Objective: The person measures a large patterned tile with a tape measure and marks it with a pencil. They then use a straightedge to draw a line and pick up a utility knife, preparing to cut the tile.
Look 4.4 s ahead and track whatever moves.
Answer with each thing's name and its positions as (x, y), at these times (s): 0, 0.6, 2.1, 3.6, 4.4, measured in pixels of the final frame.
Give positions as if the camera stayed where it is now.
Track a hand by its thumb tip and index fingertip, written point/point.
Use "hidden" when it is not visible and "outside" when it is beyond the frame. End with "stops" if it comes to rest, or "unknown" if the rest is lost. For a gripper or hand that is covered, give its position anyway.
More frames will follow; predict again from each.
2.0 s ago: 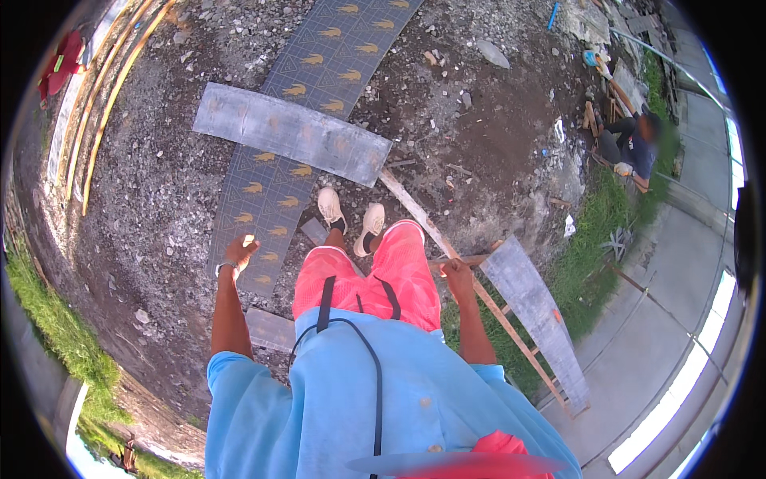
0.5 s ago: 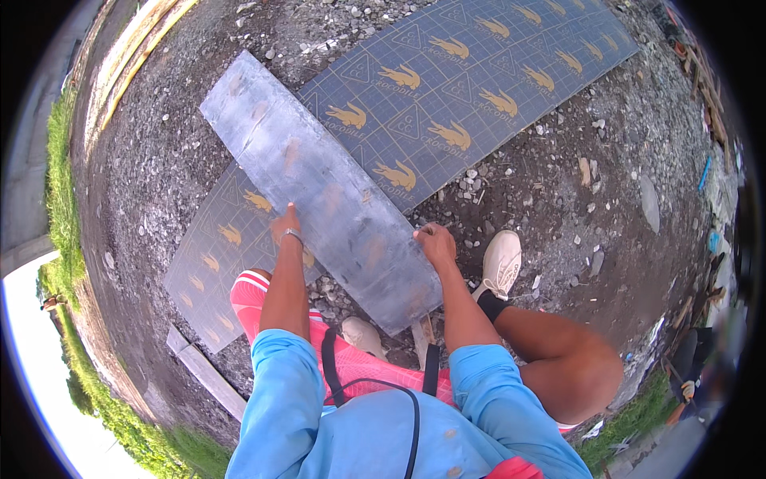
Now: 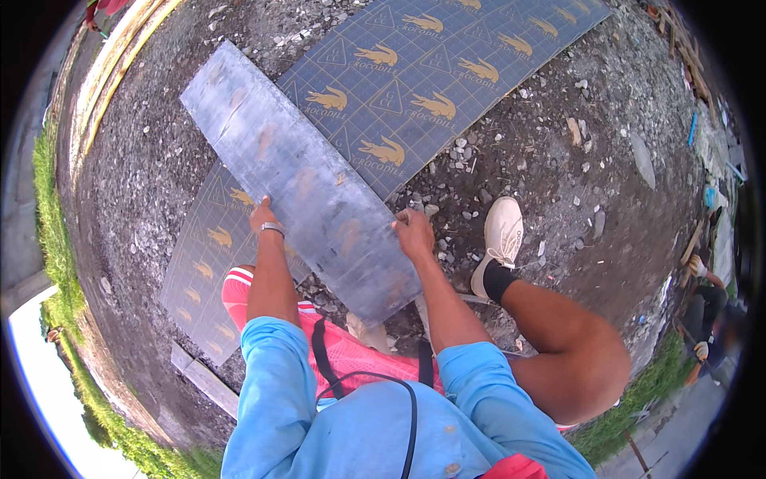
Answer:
thin pencil: (399, 219) (402, 208) (405, 219) (414, 214) (414, 215)

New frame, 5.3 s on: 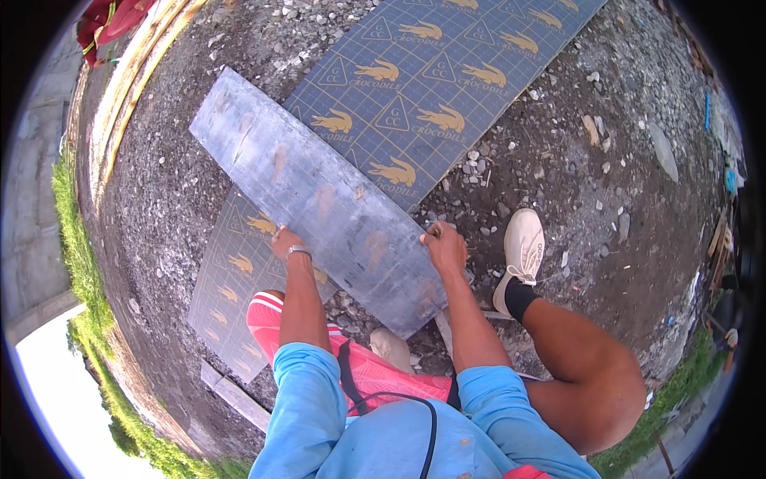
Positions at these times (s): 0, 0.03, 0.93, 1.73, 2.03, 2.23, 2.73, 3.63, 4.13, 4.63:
gray rectangular board: (318, 204) (319, 204) (320, 203) (320, 205) (320, 205) (320, 205) (320, 205) (325, 201) (288, 164) (288, 164)
thin pencil: (430, 232) (430, 233) (428, 233) (430, 232) (429, 233) (429, 233) (430, 233) (444, 224) (432, 228) (433, 228)
left hand: (283, 223)/(284, 226) (283, 223)/(284, 226) (281, 224)/(286, 230) (283, 225)/(283, 229) (284, 227)/(281, 230) (283, 226)/(281, 227) (280, 226)/(275, 230) (315, 144)/(292, 134) (314, 145)/(291, 128) (316, 143)/(294, 127)
right hand: (423, 237)/(432, 236) (423, 237)/(432, 236) (421, 236)/(431, 236) (421, 238)/(431, 236) (421, 237)/(430, 236) (422, 236)/(430, 236) (421, 238)/(430, 237) (435, 224)/(442, 227) (424, 239)/(431, 228) (427, 236)/(427, 229)

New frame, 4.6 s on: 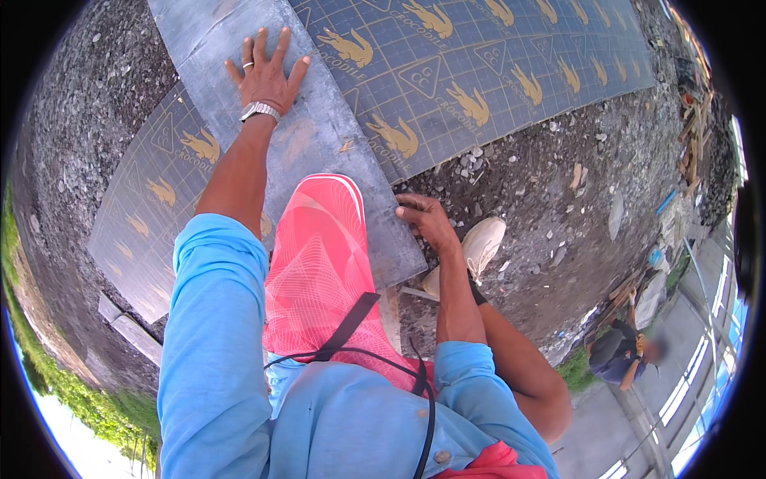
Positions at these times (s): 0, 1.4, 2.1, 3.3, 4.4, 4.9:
thin pencil: (405, 204) (316, 25) (295, 10) (298, 16) outside (390, 187)
right hand: (398, 212)/(395, 200) (317, 24)/(321, 22) (305, 9)/(306, 12) (308, 24)/(310, 27) (300, 2)/(296, 3) (397, 175)/(395, 179)

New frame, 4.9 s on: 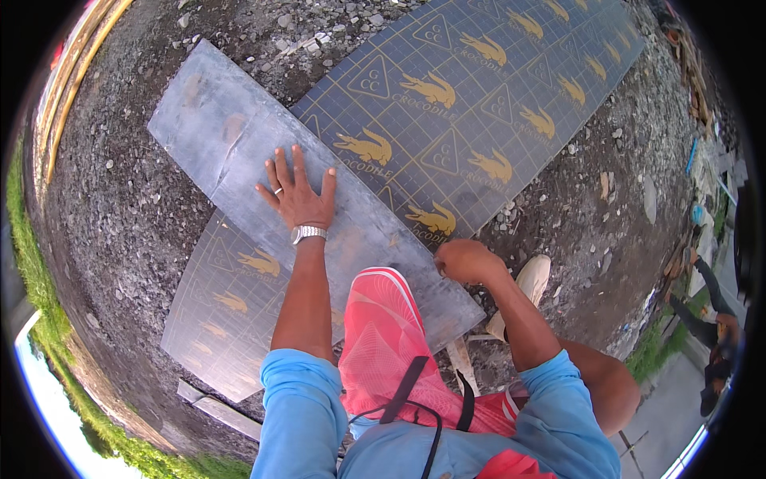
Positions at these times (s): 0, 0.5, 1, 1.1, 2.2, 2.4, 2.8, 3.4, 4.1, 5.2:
thin pencil: (439, 265) (295, 108) (422, 239) (471, 292) (479, 303) (458, 271) (308, 113) (476, 295) (301, 110) (294, 106)
right hand: (443, 253)/(442, 256) (302, 112)/(300, 109) (436, 244)/(430, 243) (470, 280)/(469, 280) (469, 285)/(469, 285) (462, 271)/(464, 273) (316, 114)/(313, 111) (471, 283)/(468, 281) (305, 107)/(303, 107) (299, 103)/(298, 101)

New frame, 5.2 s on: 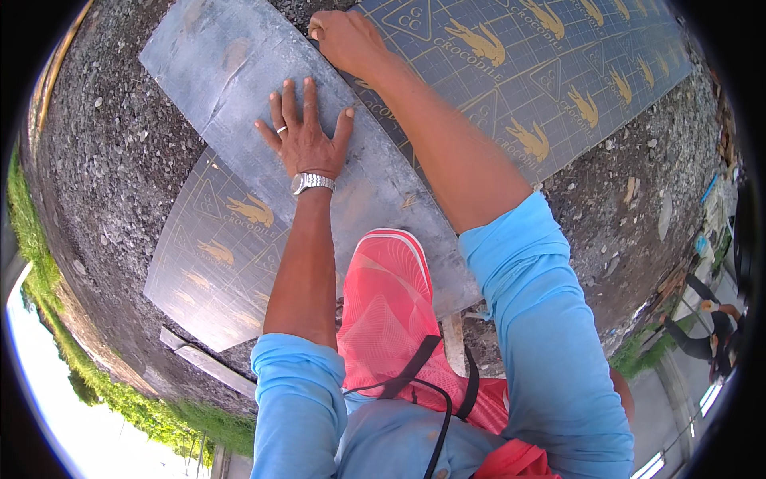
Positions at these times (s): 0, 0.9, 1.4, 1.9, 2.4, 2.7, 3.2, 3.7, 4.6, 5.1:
gray rectangular board: (306, 144) (306, 144) (315, 140) (399, 47) (694, 253) (649, 202) stops
thin pencil: (314, 35) (479, 249) (510, 273) hidden hidden hidden hidden hidden hidden hidden
small tape measure: hidden hidden hidden hidden hidden hidden (316, 189) (306, 174) (294, 182) (297, 196)
left hand: (350, 114)/(310, 81) (332, 111)/(291, 76) (270, 218)/(292, 197) (329, 101)/(344, 65) (705, 331)/(711, 262) (474, 199)/(444, 140) (341, 212)/(295, 164) (325, 168)/(288, 133) (311, 198)/(295, 160) (327, 229)/(287, 174)
right hand: (320, 32)/(318, 29) (478, 252)/(482, 246) (472, 304)/(489, 304) (649, 394)/(665, 393) (668, 388)/(662, 392) (626, 339)/(630, 338) (533, 363)/(535, 358) (506, 378)/(501, 375) (571, 299)/(565, 302) (609, 264)/(603, 264)

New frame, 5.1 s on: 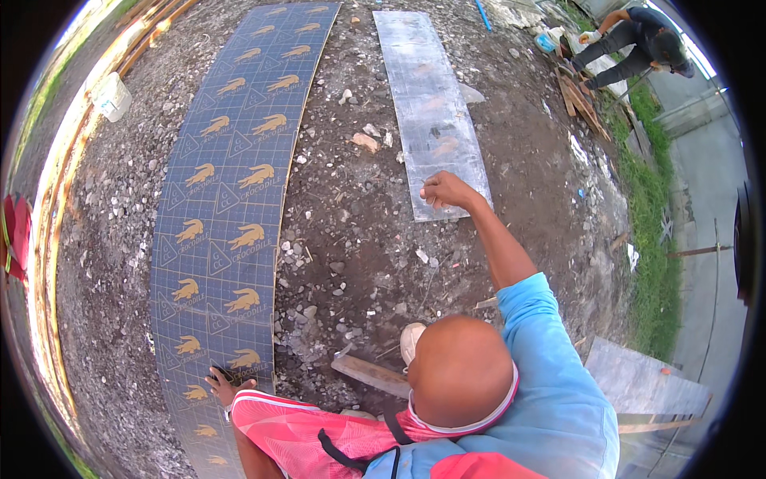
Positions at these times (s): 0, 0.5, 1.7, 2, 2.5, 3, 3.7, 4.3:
small tape measure: (221, 375) (225, 374) outside hidden hidden hidden hidden hidden
left hand: (254, 383)/(209, 367) (255, 385)/(210, 366) outside outside (686, 211)/(669, 200) (687, 331)/(676, 329) (685, 319)/(675, 318) (681, 306)/(672, 303)
right hand: (423, 194)/(426, 199) (417, 245)/(409, 235) (681, 387)/(682, 372) outside (667, 411)/(663, 410) (633, 440)/(630, 437) (660, 369)/(657, 378) (673, 372)/(671, 377)

